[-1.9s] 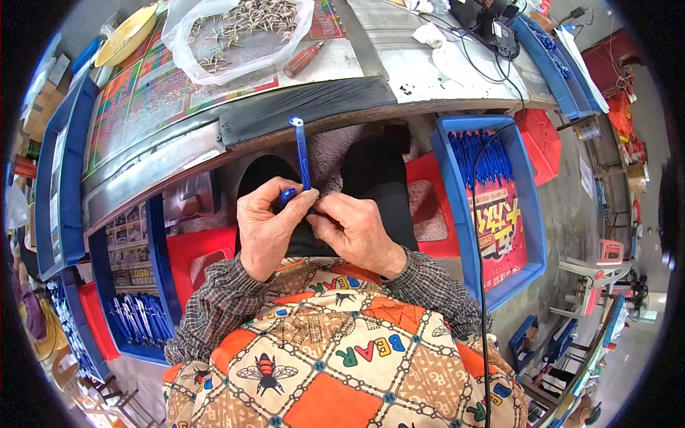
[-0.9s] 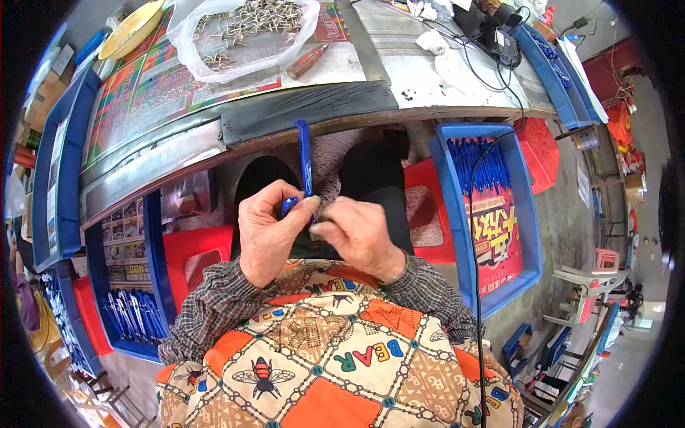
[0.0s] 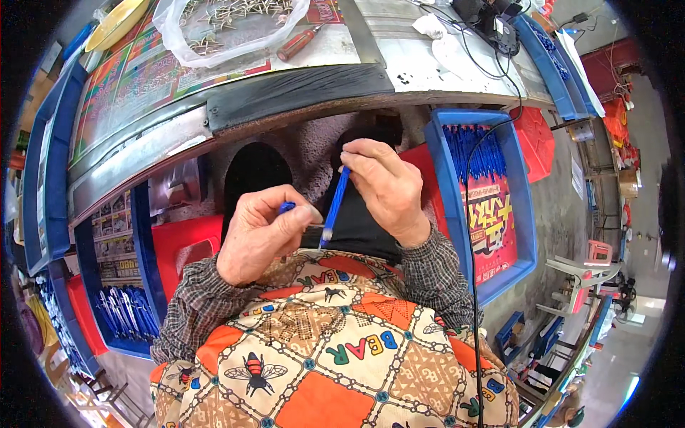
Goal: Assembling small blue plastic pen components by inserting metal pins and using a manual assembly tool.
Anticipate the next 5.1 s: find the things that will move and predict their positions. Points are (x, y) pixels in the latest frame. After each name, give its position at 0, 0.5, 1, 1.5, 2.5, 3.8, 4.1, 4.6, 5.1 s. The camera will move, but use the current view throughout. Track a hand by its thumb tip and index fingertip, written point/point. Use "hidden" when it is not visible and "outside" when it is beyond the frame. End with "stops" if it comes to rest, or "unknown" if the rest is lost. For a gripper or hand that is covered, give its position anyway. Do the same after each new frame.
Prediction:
blue plastic compass leg with metal tip: (336, 203) (394, 158) (408, 165) (403, 164) (409, 170) (411, 174) (410, 186) (396, 178) (375, 153)
blue plastic compass leg: (287, 209) (297, 204) (316, 190) (323, 183) (325, 184) (326, 189) (326, 195) (320, 196) (334, 206)
metal threaded pin with center wheel: (315, 225) (322, 205) (335, 194) (342, 187) (345, 189) (346, 193) (346, 198) (345, 198) hidden
left hand: (314, 213)/(313, 223) (313, 215)/(320, 200) (329, 201)/(334, 188) (338, 189)/(342, 184) (341, 189)/(345, 187) (344, 197)/(349, 190) (342, 204)/(347, 196) (338, 203)/(343, 199) (339, 211)/(344, 194)
right hand: (355, 169)/(348, 156) (366, 187)/(362, 173) (370, 188)/(364, 177) (366, 186)/(361, 175) (362, 192)/(361, 176) (359, 198)/(360, 181) (360, 202)/(357, 186) (353, 203)/(353, 189) (354, 195)/(358, 195)

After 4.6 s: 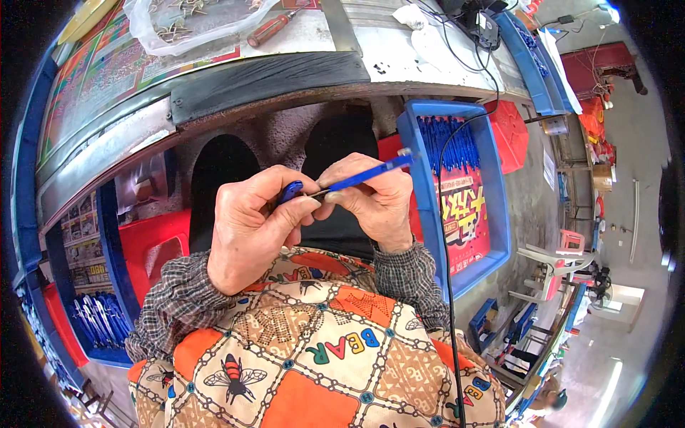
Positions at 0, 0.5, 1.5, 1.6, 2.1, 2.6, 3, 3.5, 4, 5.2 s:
blue plastic compass leg with metal tip: (369, 173) (347, 146) (323, 175) (323, 174) (323, 210) (328, 206) (335, 224) (338, 226) (346, 211) (323, 222)
blue plastic compass leg: (289, 193) (304, 203) (247, 183) (248, 183) (284, 213) (247, 192) (245, 180) (284, 210) (296, 229) (285, 241)
metal threaded pin with center wheel: (316, 195) hidden hidden hidden (308, 212) hidden hidden hidden (313, 205) hidden
left hand: (308, 200)/(314, 196) (309, 208)/(314, 191) (297, 230)/(312, 209) (297, 228)/(312, 208) (306, 223)/(309, 204) (300, 223)/(310, 206) (294, 219)/(310, 200) (302, 214)/(302, 195) (294, 224)/(305, 209) (298, 236)/(306, 221)
right hand: (324, 200)/(324, 185) (325, 191)/(328, 191) (323, 200)/(322, 182) (323, 198)/(325, 172) (327, 207)/(324, 189) (322, 204)/(324, 198) (320, 182)/(307, 173) (331, 198)/(320, 174) (319, 206)/(319, 194) (317, 227)/(316, 205)

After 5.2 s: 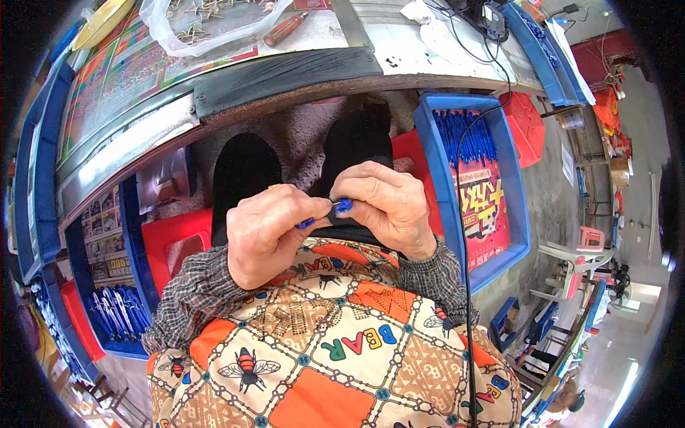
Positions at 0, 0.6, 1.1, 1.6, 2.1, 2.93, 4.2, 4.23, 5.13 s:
blue plastic compass leg with metal tip: (342, 205) (350, 224) (339, 156) (333, 182) (330, 201) (336, 220) (354, 218) (353, 202) (301, 191)
blue plastic compass leg: (306, 224) (297, 209) (264, 193) (299, 225) (293, 219) (292, 218) (302, 226) (305, 232) (259, 202)
metal threaded pin with center wheel: hidden (324, 192) (327, 200) (330, 209) (314, 189) (312, 189) hidden hidden hidden
left hand: (318, 220)/(326, 203) (307, 212)/(314, 194) (311, 230)/(324, 210) (316, 230)/(322, 212) (295, 206)/(307, 196) (288, 213)/(306, 196) (296, 215)/(314, 203) (298, 220)/(318, 207) (281, 206)/(280, 198)
right hand: (337, 210)/(336, 189) (344, 188)/(335, 171) (333, 204)/(339, 198) (339, 189)/(330, 163) (337, 240)/(337, 231) (366, 245)/(332, 235) (407, 259)/(344, 240) (401, 234)/(340, 218) (319, 201)/(309, 187)

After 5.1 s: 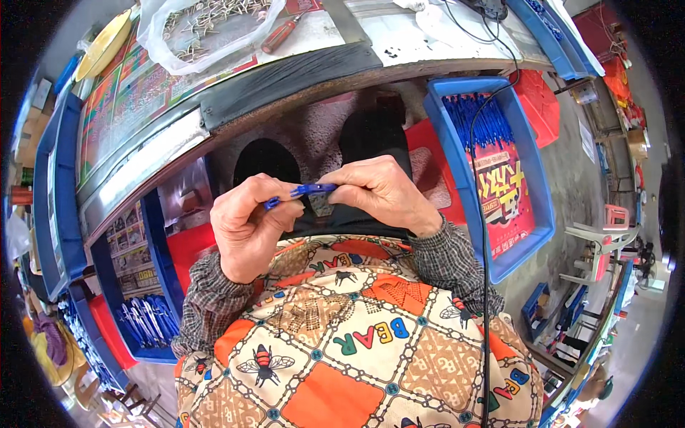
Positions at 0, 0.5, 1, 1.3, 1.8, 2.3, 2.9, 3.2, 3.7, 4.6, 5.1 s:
blue plastic compass leg with metal tip: (315, 189) (310, 181) (314, 181) (312, 181) (311, 180) (327, 173) (332, 169) (329, 170) (316, 148) (300, 119) (271, 96)
blue plastic compass leg: (272, 203) (270, 191) (269, 176) (268, 174) (277, 189) (286, 184) (292, 186) (289, 178) (285, 187) (289, 154) (282, 127)
metal threaded pin with center wheel: hidden hidden (294, 177) (293, 175) (292, 172) (303, 160) (312, 157) (309, 161) (296, 157) (276, 136) (265, 114)
left hand: (294, 205)/(291, 197) (291, 190)/(288, 186) (282, 176)/(291, 170) (280, 173)/(289, 168) (279, 170)/(289, 166) (293, 181)/(294, 151) (301, 179)/(300, 149) (294, 180)/(295, 155) (288, 171)/(286, 160) (243, 174)/(248, 147) (243, 151)/(243, 128)
right hand: (333, 197)/(322, 184) (323, 195)/(321, 180) (311, 198)/(328, 197) (308, 197)/(327, 200) (307, 195)/(322, 198) (318, 181)/(307, 184) (323, 175)/(308, 171) (324, 175)/(313, 176) (315, 169)/(312, 166) (298, 170)/(289, 112) (296, 136)/(280, 88)

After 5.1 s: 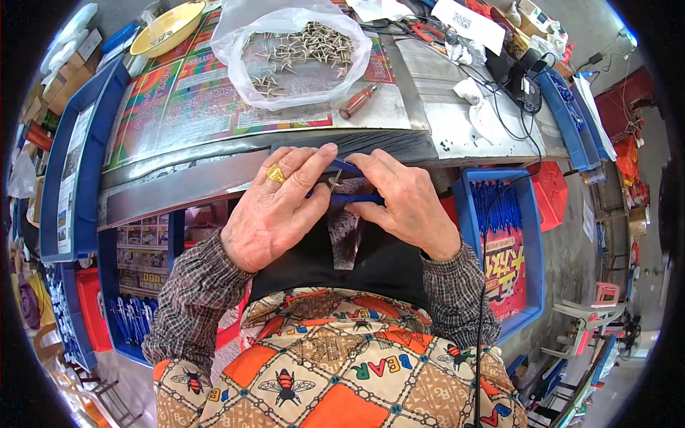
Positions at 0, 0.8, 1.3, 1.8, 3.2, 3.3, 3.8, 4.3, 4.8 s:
blue plastic compass leg with metal tip: (345, 167) (318, 145) (312, 146) (318, 144) (362, 147) (321, 146) (320, 151) stops
blue plastic compass leg: (348, 199) (327, 179) (322, 179) (327, 176) (369, 173) (327, 172) stops
metal threaded pin with center wheel: (335, 182) (311, 161) (307, 162) (312, 161) (358, 160) (313, 160) (315, 163) stops
left hand: (308, 211)/(316, 192) (303, 186)/(300, 171) (300, 187)/(294, 174) (308, 185)/(298, 174) (344, 177)/(338, 167) (312, 181)/(305, 171) stops
right hand: (354, 208)/(353, 162) (335, 188)/(338, 134) (334, 187)/(331, 136) (341, 186)/(338, 138) (371, 177)/(374, 138) (340, 181)/(341, 140) (342, 181)/(343, 145) (341, 182)/(341, 147) (346, 177)/(346, 148)

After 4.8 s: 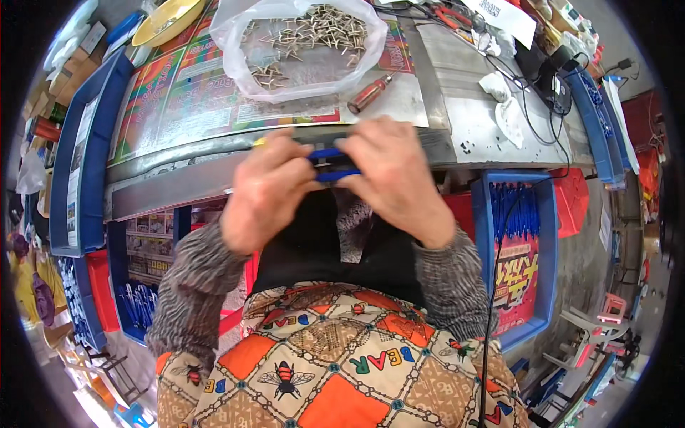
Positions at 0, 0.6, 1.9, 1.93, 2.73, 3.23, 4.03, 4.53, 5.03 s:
blue plastic compass leg with metal tip: (330, 153) (315, 159) (365, 158) (354, 158) (384, 155) (382, 158) (382, 184) (355, 191) (339, 183)
blue plastic compass leg: (335, 175) (319, 178) (368, 175) (358, 173) (385, 168) (383, 169) (374, 192) (343, 190) (327, 184)
metal threaded pin with center wheel: (323, 165) (309, 170) (357, 167) (347, 165) hidden hidden hidden (351, 182) (334, 178)
left hand: (317, 184)/(311, 177) (305, 185)/(298, 178) (342, 183)/(336, 171) (333, 182)/(324, 171) (354, 174)/(344, 169) (353, 178)/(350, 166) (348, 192)/(357, 179) (346, 221)/(343, 204) (327, 214)/(326, 212)
right hand: (352, 180)/(353, 148) (343, 183)/(341, 152) (370, 181)/(375, 152) (361, 182)/(367, 152) (381, 177)/(391, 153) (382, 178)/(390, 156) (373, 198)/(386, 179) (338, 202)/(342, 195) (327, 192)/(329, 172)

